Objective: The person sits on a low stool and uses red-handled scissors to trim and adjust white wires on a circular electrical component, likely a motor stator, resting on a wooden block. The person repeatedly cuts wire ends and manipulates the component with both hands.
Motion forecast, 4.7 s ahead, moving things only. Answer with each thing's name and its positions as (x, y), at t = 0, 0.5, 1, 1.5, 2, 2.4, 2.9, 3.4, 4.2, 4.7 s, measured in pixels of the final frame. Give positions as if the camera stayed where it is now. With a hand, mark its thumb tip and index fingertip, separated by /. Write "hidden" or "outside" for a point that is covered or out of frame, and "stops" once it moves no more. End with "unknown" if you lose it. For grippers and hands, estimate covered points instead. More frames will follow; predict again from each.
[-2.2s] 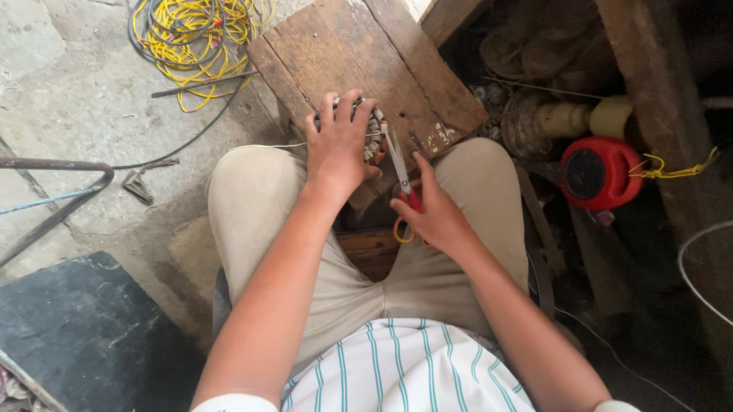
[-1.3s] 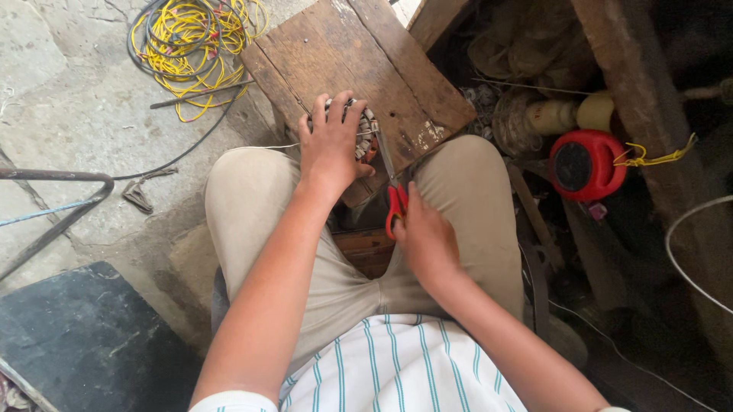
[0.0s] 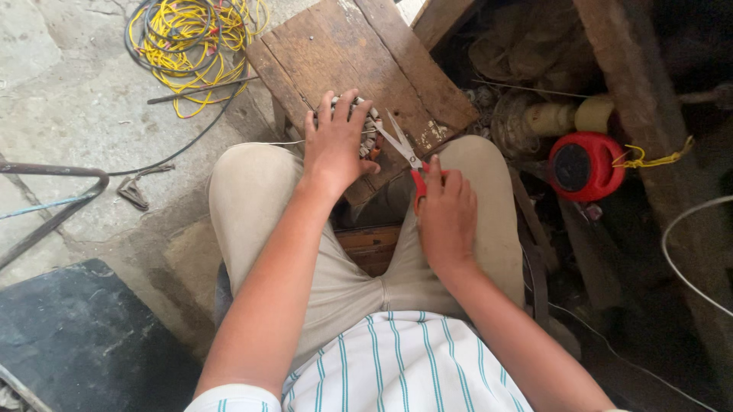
red-handled scissors: (415, 164) (407, 163) (403, 159) (408, 148) (404, 112) stops
long white string piece: (291, 142) (291, 142) (314, 137) (336, 133) (357, 128) (347, 119) (352, 118) (350, 118) (352, 122) (353, 123)
left hand: (374, 170)/(365, 99) (379, 166)/(351, 104) (369, 140)/(360, 150) (366, 135)/(359, 147) (344, 122)/(334, 127) (347, 120)/(341, 121) (343, 116)/(337, 118) stops
right hand: (426, 197)/(436, 158) (422, 198)/(422, 164) (415, 191)/(420, 161) (407, 168)/(418, 139) (404, 138)/(401, 127) (379, 127)/(382, 123) (382, 126)/(387, 125) (383, 123)/(383, 116) (381, 127)/(379, 114) (379, 130)/(381, 122)

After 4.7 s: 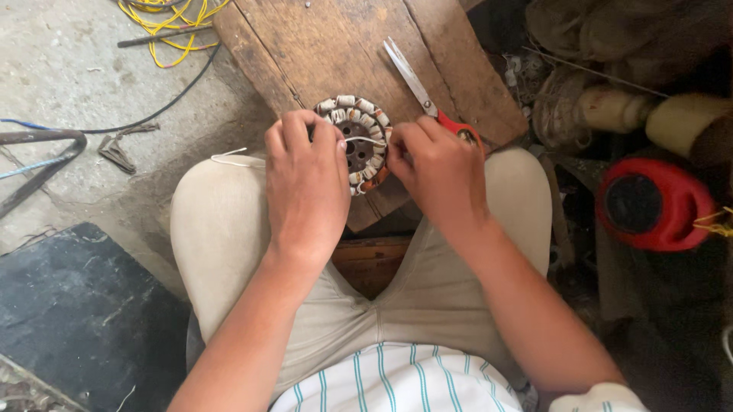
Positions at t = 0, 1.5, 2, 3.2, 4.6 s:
long white string piece: (359, 138) (398, 146) (474, 155) (153, 190) (153, 190)
left hand: (342, 145)/(335, 135) (352, 151)/(342, 145) (363, 151)/(351, 156) (169, 71)/(68, 74) (403, 151)/(388, 147)
right hand: (394, 152)/(397, 145) (451, 140)/(445, 140) (591, 143)/(582, 151) (436, 180)/(435, 160) (421, 125)/(419, 120)

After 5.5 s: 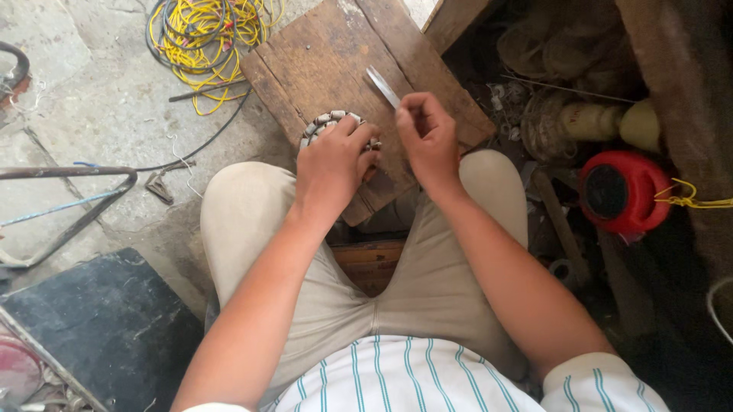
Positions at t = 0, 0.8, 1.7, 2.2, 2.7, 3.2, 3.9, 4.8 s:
short white string piece: hidden hidden (349, 137) (366, 142) hidden hidden (324, 129) hidden
left hand: (373, 156)/(373, 138) (371, 151)/(369, 138) (239, 71)/(252, 93) (369, 147)/(363, 134) (365, 143)/(370, 134) (363, 157)/(367, 125) (279, 83)/(270, 80) (367, 129)/(356, 130)
right hand: (401, 113)/(401, 112) (380, 151)/(388, 147) (382, 147)/(385, 134) (373, 151)/(375, 124) (426, 107)/(417, 115) (379, 145)/(384, 141) (373, 147)/(381, 147) (397, 127)/(403, 124)

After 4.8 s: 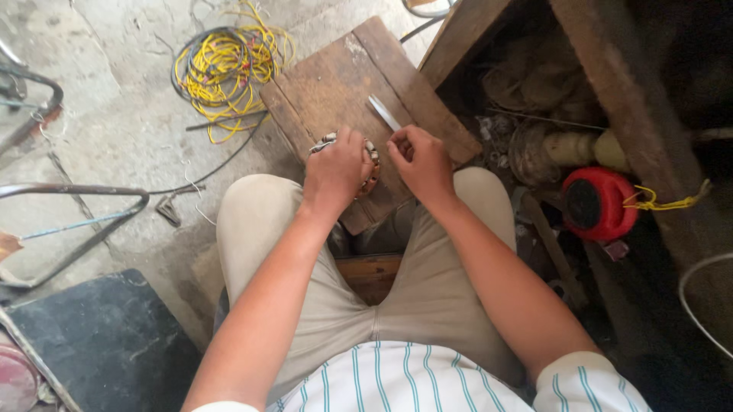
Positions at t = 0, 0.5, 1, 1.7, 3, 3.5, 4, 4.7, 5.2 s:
red-handled scissors: (395, 127) (395, 127) (407, 156) (405, 148) (391, 142) stops
left hand: (365, 145)/(356, 146) (381, 155)/(374, 154) (379, 162)/(373, 151) (394, 174)/(384, 161) (396, 164)/(385, 149) (386, 117)/(393, 130) (378, 112)/(385, 130) (381, 119)/(379, 137) (362, 113)/(370, 130)
right hand: (391, 144)/(397, 142) (393, 158)/(398, 152) (409, 176)/(417, 156) (409, 165)/(418, 143) (537, 298)/(536, 291) (516, 293)/(524, 283) (507, 288)/(515, 282) (495, 285)/(503, 280) (492, 284)/(494, 279)

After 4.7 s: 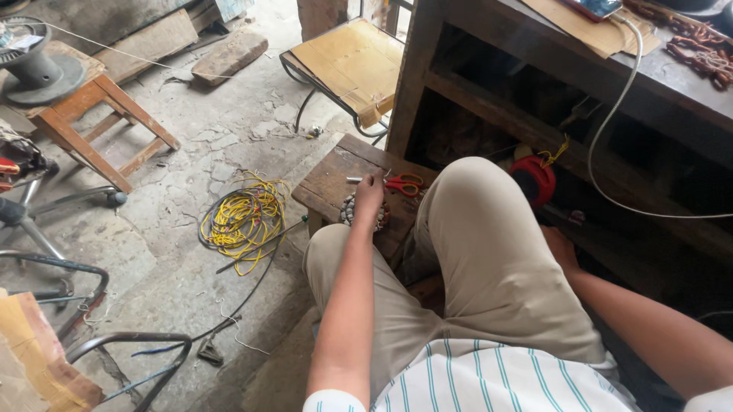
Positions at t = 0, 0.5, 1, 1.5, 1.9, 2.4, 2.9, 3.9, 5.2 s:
red-handled scissors: (386, 182) (386, 182) (386, 182) (386, 182) (386, 182) (386, 182) (386, 182) (386, 182) (404, 187)
short white string piece: hidden hidden hidden hidden hidden hidden hidden (390, 201) (357, 216)
left hand: (380, 172)/(383, 187) (367, 173)/(375, 184) (321, 183)/(329, 193) (319, 168)/(325, 177) (376, 171)/(372, 171) (399, 204)/(394, 201) (386, 218)/(376, 213) (383, 203)/(385, 198) (403, 207)/(402, 208)
right hand: (512, 249)/(518, 248) (513, 255)/(514, 256) (524, 242)/(519, 245) (515, 235)/(503, 245) (498, 253)/(497, 253) (513, 196)/(510, 192) (391, 175)/(385, 171) (404, 196)/(403, 197) (416, 196)/(413, 176)

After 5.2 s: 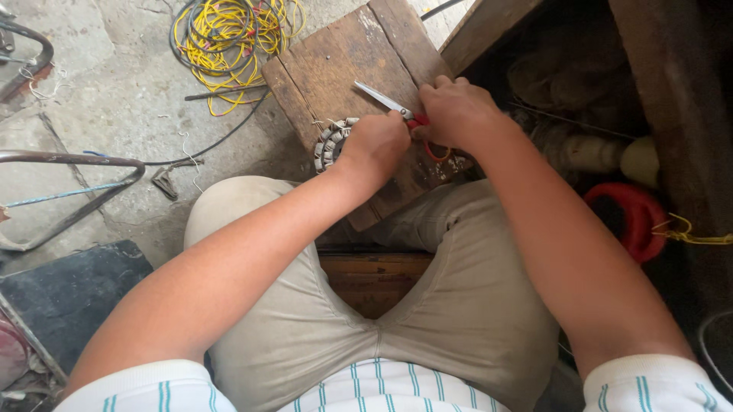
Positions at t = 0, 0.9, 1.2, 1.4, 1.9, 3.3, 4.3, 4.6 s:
red-handled scissors: (409, 116) (420, 105) (420, 103) (418, 99) (408, 90) stops
short white string piece: (326, 122) (325, 123) hidden hidden hidden hidden (297, 122) (307, 122)
left hand: (393, 141)/(392, 140) (389, 138)/(391, 132) (387, 130)/(381, 117) (389, 141)/(392, 129) (377, 52)/(349, 94) (391, 141)/(388, 136) (373, 129)/(375, 124) (385, 127)/(384, 128)
right hand: (416, 138)/(431, 105) (418, 130)/(435, 106) (414, 136)/(435, 115) (412, 141)/(424, 114) (418, 139)/(412, 132) (415, 100)/(413, 96) (392, 102)/(403, 95) (405, 107)/(414, 97)

